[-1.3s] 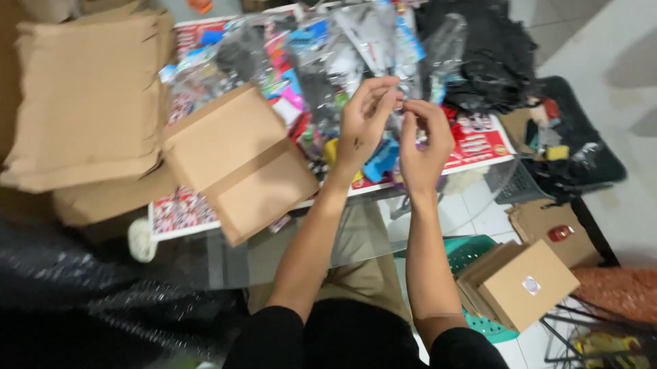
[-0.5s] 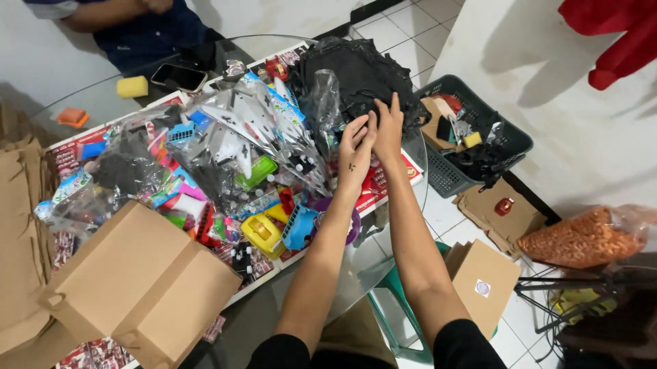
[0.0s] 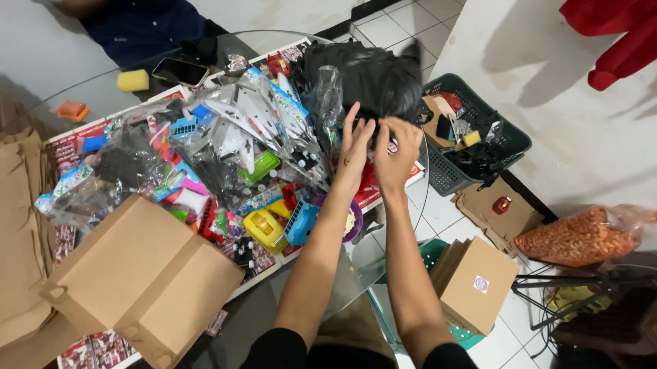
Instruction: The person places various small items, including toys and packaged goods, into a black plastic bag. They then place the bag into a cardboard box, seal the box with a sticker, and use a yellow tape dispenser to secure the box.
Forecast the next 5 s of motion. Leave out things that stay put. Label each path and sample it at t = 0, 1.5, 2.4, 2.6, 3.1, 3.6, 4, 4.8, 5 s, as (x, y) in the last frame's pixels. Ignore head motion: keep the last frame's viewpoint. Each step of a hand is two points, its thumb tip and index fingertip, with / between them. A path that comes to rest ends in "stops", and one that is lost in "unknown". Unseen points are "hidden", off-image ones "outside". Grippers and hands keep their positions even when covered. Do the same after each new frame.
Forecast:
black plastic bag: (378, 87) (201, 228) (193, 233) (142, 250) (38, 258) (194, 215) (221, 243) (149, 236) (126, 238)
open cardboard box: (144, 279) (144, 279) (144, 279) (59, 330) outside stops
left hand: (373, 119)/(357, 103) (178, 235)/(162, 213) (166, 270)/(182, 267) (129, 275)/(155, 256) (43, 274)/(23, 251) (172, 240)/(176, 237) (205, 241)/(209, 237) (125, 263)/(59, 238) (110, 271)/(24, 254)
right hand: (381, 126)/(377, 121) (212, 217)/(213, 197) (166, 278)/(175, 262) (147, 277)/(149, 257) (149, 242)/(145, 221) (231, 189)/(227, 184) (217, 198)/(213, 187) (195, 221)/(186, 202) (194, 220)/(193, 192)

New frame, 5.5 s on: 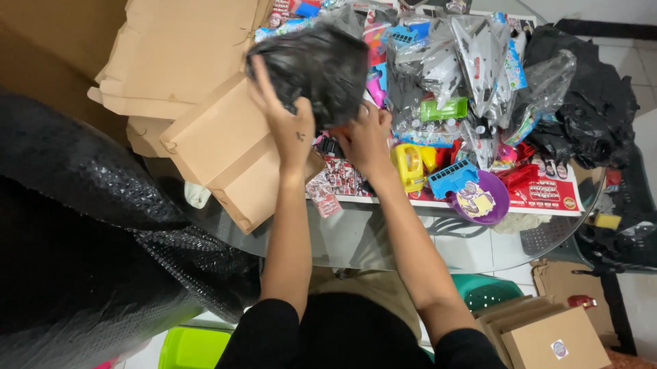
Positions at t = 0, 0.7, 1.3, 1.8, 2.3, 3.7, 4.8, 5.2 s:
black plastic bag: (313, 72) (362, 120) (331, 105) (301, 98) (307, 100) (342, 122) (332, 102) (338, 108)
green plastic toy: hidden (393, 93) (352, 125) (336, 120) (322, 116) (344, 135) stops
orange and pink toy: (351, 130) (351, 130) (351, 130) (351, 130) hidden (367, 113) (344, 120) (333, 120)
left hand: (295, 107)/(254, 56) (345, 113)/(348, 94) (308, 104)/(308, 99) (271, 94)/(237, 78) (290, 95)/(251, 70) (326, 114)/(332, 104) (317, 114)/(316, 88) (315, 115)/(321, 90)
right hand: (335, 129)/(336, 127) (404, 100)/(395, 92) (352, 124)/(358, 119) (363, 128)/(364, 123) (355, 131)/(360, 107) (368, 120)/(376, 109) (344, 139)/(355, 120) (323, 135)/(340, 126)

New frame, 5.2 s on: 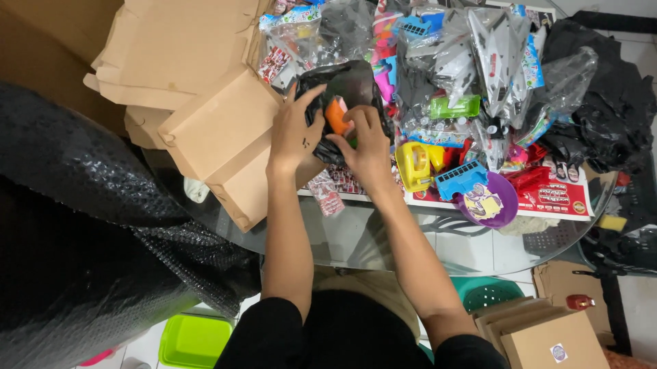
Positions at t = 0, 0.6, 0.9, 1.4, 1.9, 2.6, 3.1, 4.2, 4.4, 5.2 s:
black plastic bag: (344, 103) (339, 110) (335, 116) (326, 116) (332, 115) (331, 110) (335, 115) (335, 115) (350, 125) (359, 129)
orange and pink toy: (338, 116) (332, 131) stops
white plastic toy: hidden hidden hidden (368, 96) (366, 98) (374, 92) (397, 79) (328, 79) (297, 80) (319, 89)
left hand: (320, 110)/(326, 83) (331, 112)/(322, 83) (328, 116)/(324, 83) (323, 109)/(322, 84) (324, 107)/(326, 83) (309, 111)/(318, 89) (365, 99)/(366, 94) (331, 85)/(332, 77) (299, 81)/(295, 70) (325, 90)/(322, 86)
right hand: (327, 132)/(345, 123) (371, 106)/(389, 82) (359, 113)/(355, 110) (346, 116)/(358, 107) (341, 122)/(357, 109) (350, 109)/(361, 96) (381, 100)/(388, 86) (370, 109)/(382, 91) (340, 133)/(356, 109) (375, 120)/(372, 107)

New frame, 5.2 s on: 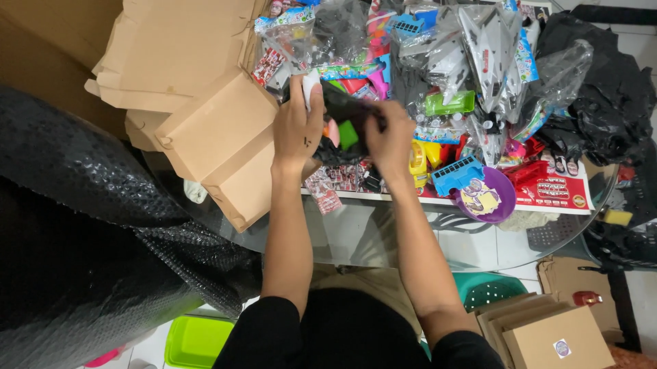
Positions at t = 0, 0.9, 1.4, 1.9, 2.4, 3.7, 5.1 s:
black plastic bag: (344, 123) (347, 111) (342, 120) (342, 119) (348, 116) (342, 102) (378, 101)
green plastic toy: (348, 133) (348, 133) (348, 133) (348, 133) (348, 133) (366, 112) hidden
orange and pink toy: (332, 132) (352, 120) (363, 114) (365, 115) (360, 117) (345, 119) hidden
white plastic toy: (311, 87) (338, 98) (338, 105) (345, 122) (346, 124) hidden hidden
left hand: (317, 88)/(315, 84) (346, 99)/(339, 101) (344, 108)/(332, 103) (346, 119)/(336, 106) (342, 113)/(334, 97) (291, 93)/(289, 62) (313, 87)/(282, 55)
right hand: (369, 118)/(365, 105) (348, 140)/(354, 123) (367, 120)/(373, 115) (376, 114)/(376, 114) (367, 113)/(372, 116) (411, 95)/(408, 82) (399, 109)/(405, 93)

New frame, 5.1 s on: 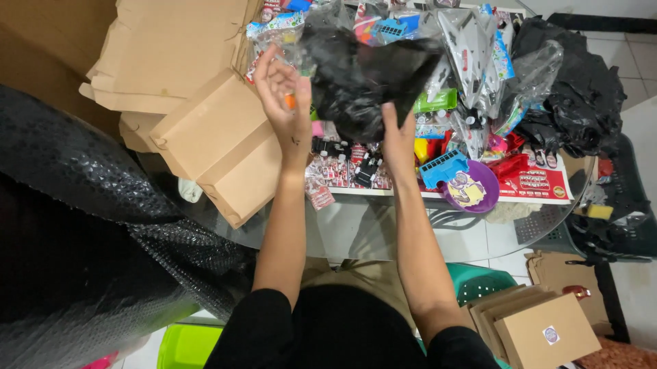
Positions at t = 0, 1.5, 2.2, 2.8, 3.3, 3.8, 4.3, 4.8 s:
black plastic bag: (364, 84) (382, 67) (379, 68) (383, 67) (357, 73) (382, 103) (349, 91) (371, 91)
left hand: (304, 79)/(275, 51) (364, 97)/(356, 89) (344, 103)/(331, 75) (323, 79)/(359, 74) (319, 81)/(340, 67) (376, 128)/(339, 52) (309, 68)/(334, 62) (376, 77)/(336, 18)
right hand: (386, 102)/(392, 89) (382, 103)/(406, 88) (396, 107)/(409, 89) (388, 108)/(410, 93) (391, 106)/(405, 94) (393, 86)/(402, 77) (370, 113)/(391, 76) (384, 106)/(386, 95)

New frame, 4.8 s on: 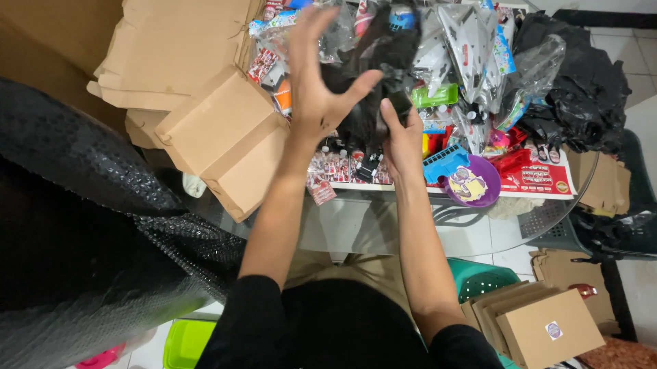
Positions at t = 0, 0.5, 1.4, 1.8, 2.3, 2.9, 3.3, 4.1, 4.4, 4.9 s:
black plastic bag: (372, 87) (364, 90) (359, 95) (374, 95) (399, 69) (383, 87) (379, 85) (356, 133) (346, 130) (352, 112)
orange and pink toy: hidden hidden hidden hidden hidden hidden hidden hidden (334, 129) (322, 122)
left hand: (375, 72)/(336, 14) (366, 24)/(366, 29) (377, 15)/(380, 32) (396, 19)/(393, 35) (406, 117)/(374, 91) (355, 82)/(352, 73) (333, 84)/(325, 67) (347, 126)/(336, 102) (309, 114)/(318, 109) (308, 119)/(317, 99)
right hand: (385, 102)/(387, 91) (396, 111)/(400, 94) (371, 117)/(366, 86) (361, 113)/(365, 99) (392, 97)/(396, 89) (408, 88)/(400, 87) (413, 86)/(426, 77) (393, 99)/(388, 106) (376, 96)/(373, 104) (397, 105)/(396, 91)

